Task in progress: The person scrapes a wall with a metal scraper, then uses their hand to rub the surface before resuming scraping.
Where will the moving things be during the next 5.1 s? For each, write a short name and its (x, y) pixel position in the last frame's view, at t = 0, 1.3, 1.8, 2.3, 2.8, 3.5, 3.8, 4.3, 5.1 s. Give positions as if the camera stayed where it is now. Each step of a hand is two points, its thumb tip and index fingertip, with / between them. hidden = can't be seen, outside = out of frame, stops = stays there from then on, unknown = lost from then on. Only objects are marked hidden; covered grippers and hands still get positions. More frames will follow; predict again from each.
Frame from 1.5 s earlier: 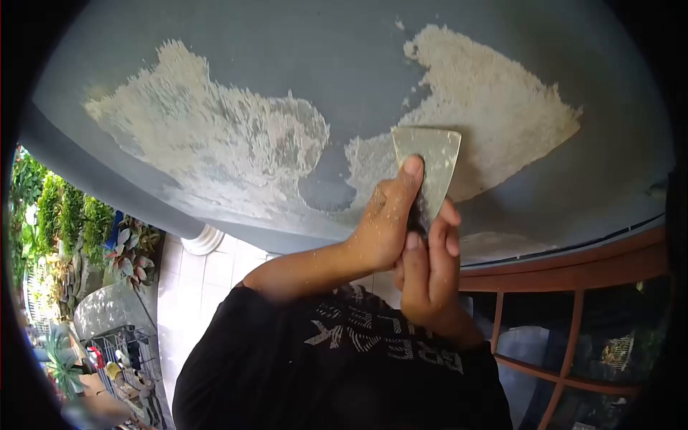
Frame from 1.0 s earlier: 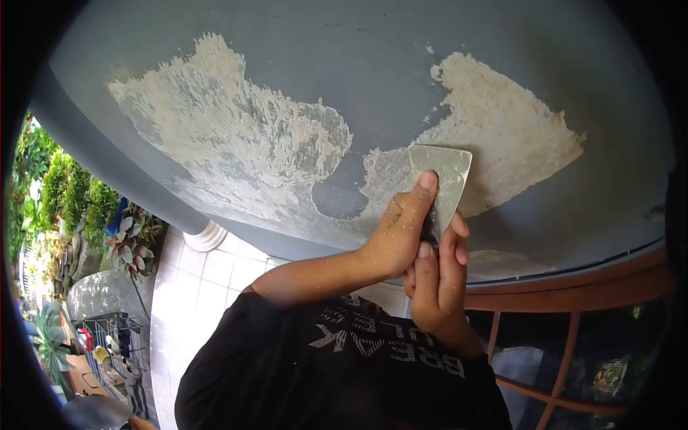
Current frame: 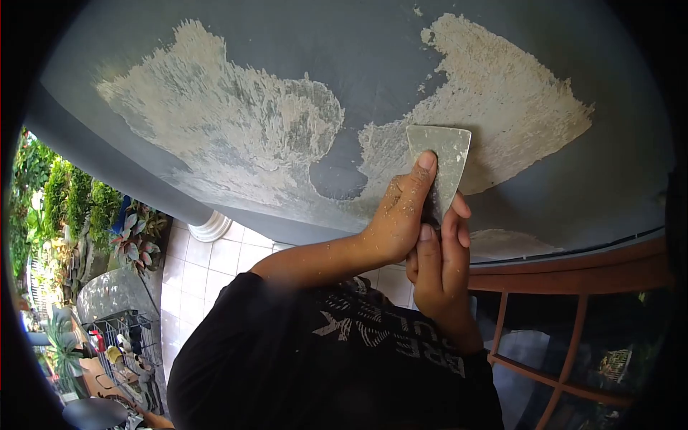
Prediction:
metal scraper with dark handle: (439, 164) (441, 165) (440, 156) (440, 160) (437, 161) (424, 150) (433, 162) (429, 165) (428, 170)
left hand: (418, 151)/(459, 214) (417, 148)/(461, 212) (428, 150)/(470, 202) (433, 166)/(460, 225) (431, 172)/(455, 235) (416, 158)/(449, 217) (426, 169)/(453, 228) (420, 169)/(446, 231) (419, 174)/(448, 235)
right hand: (423, 232)/(424, 201) (424, 229)/(430, 191) (432, 219)/(422, 204) (429, 245)/(434, 209) (423, 251)/(430, 237) (420, 237)/(425, 209) (423, 246)/(426, 229) (418, 248)/(421, 225) (415, 252)/(423, 234)

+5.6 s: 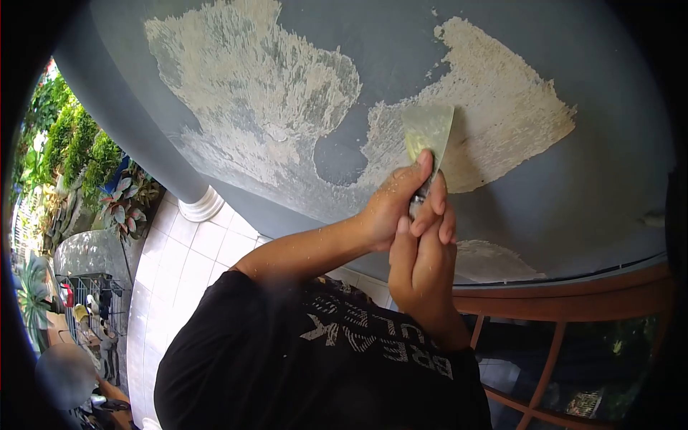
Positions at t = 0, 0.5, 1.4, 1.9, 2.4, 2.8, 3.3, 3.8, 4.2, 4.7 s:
metal scraper with dark handle: (427, 145) (429, 148) (423, 138) (429, 148) (421, 139) stops
left hand: (418, 149)/(437, 206) (422, 151)/(440, 208) (415, 141)/(437, 198) (420, 151)/(440, 210) (410, 144)/(436, 203) (409, 142)/(434, 199) (409, 141)/(435, 200) (409, 145)/(436, 200) (402, 144)/(424, 201) (410, 145)/(433, 202)
right hand: (404, 222)/(410, 217) (403, 222)/(407, 222) (403, 212)/(410, 209) (402, 226)/(408, 218) (402, 222)/(406, 212) (399, 214)/(407, 199) (395, 214)/(404, 204) (399, 217)/(406, 213) (390, 218)/(398, 214) (397, 214)/(404, 202)

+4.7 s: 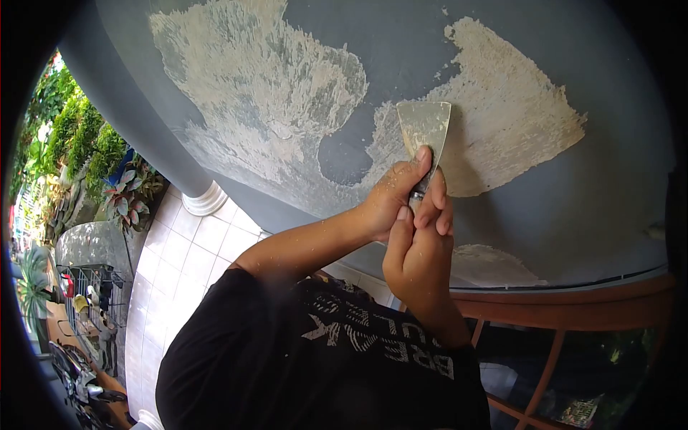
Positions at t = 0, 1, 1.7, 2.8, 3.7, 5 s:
metal scraper with dark handle: (424, 142) (422, 145) (425, 147) (410, 136) (409, 165) (392, 133)
left hand: (416, 147)/(437, 206) (413, 147)/(434, 206) (416, 150)/(436, 212) (401, 142)/(426, 201) (406, 168)/(423, 217) (389, 131)/(404, 187)
right hand: (400, 217)/(408, 204) (393, 222)/(403, 210) (400, 227)/(411, 199) (389, 219)/(400, 194) (390, 236)/(393, 220) (374, 205)/(394, 168)

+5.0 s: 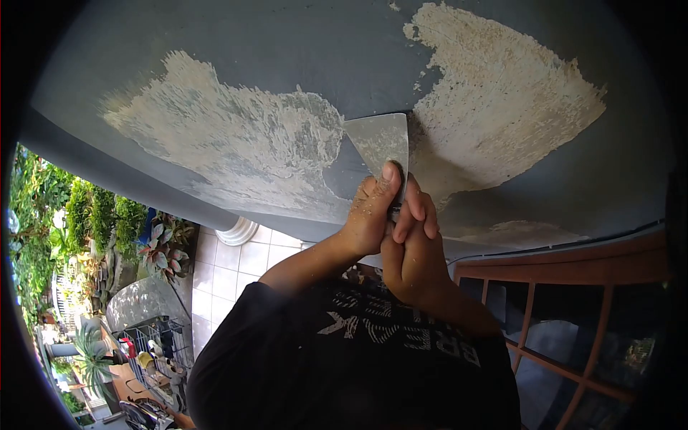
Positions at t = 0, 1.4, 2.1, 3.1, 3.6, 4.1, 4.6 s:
metal scraper with dark handle: (387, 157) (414, 173) (407, 173) (409, 170) (402, 167) (406, 165) (406, 163)
left hand: (381, 160)/(414, 216) (401, 174)/(427, 239) (401, 180)/(426, 238) (404, 180)/(431, 238) (401, 176)/(427, 232) (404, 171)/(429, 227) (405, 168)/(432, 223)
right hand: (390, 234)/(400, 193) (396, 252)/(407, 224) (395, 252)/(403, 239) (402, 258)/(408, 249) (399, 251)/(405, 246) (396, 247)/(406, 239) (403, 243)/(409, 234)

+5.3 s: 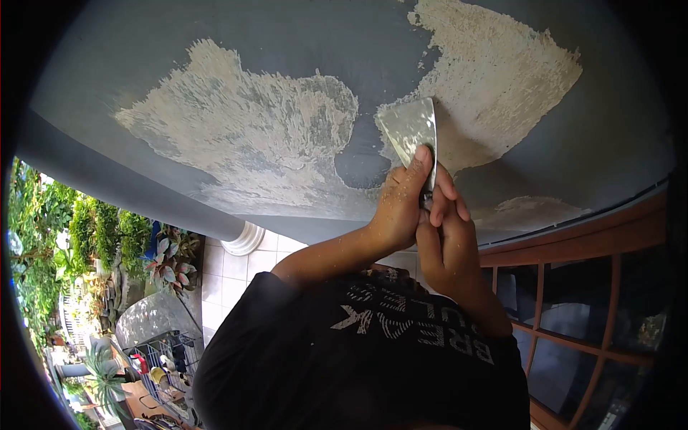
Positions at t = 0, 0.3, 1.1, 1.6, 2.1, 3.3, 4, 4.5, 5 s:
metal scraper with dark handle: (416, 141) (405, 121) (417, 144) (397, 120) (418, 141) (418, 143) (417, 141) (413, 138) (409, 128)
left hand: (417, 149)/(448, 195) (406, 134)/(442, 185) (416, 147)/(447, 194) (393, 126)/(434, 170) (415, 147)/(450, 192) (411, 149)/(446, 198) (402, 141)/(443, 193) (402, 144)/(442, 193) (400, 136)/(445, 182)
right hand: (424, 220)/(429, 215) (416, 210)/(424, 203) (423, 218)/(429, 209) (409, 209)/(414, 187) (427, 227)/(433, 202) (420, 224)/(426, 194) (416, 223)/(425, 188) (417, 226)/(424, 216) (418, 215)/(422, 205)

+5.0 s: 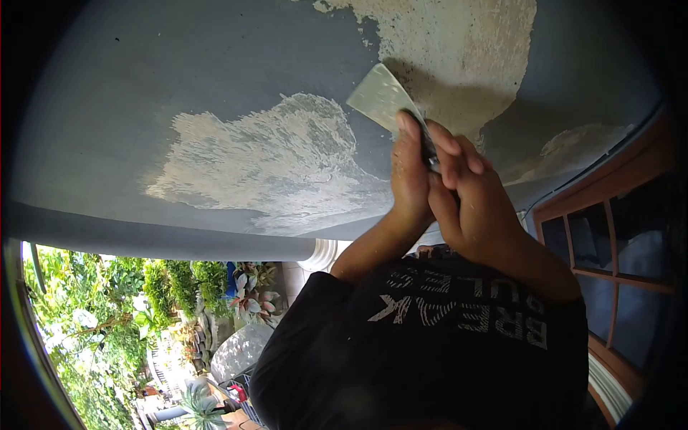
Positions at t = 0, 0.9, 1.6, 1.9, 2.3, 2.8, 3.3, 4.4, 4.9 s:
metal scraper with dark handle: (393, 109) (409, 109) (418, 109) (414, 109) (407, 108) (410, 112) (409, 111) (400, 115) (352, 117)
left hand: (388, 120)/(450, 150) (401, 120)/(460, 156) (409, 121)/(472, 156) (403, 121)/(467, 149) (398, 119)/(462, 148) (402, 122)/(462, 150) (397, 120)/(460, 143) (395, 124)/(453, 157) (347, 122)/(412, 151)
right hand: (438, 193)/(441, 181) (447, 191)/(450, 183) (451, 190)/(453, 181) (449, 190)/(453, 180) (448, 189)/(451, 180) (445, 191)/(449, 182) (446, 189)/(448, 178) (442, 193)/(437, 184) (407, 193)/(407, 174)

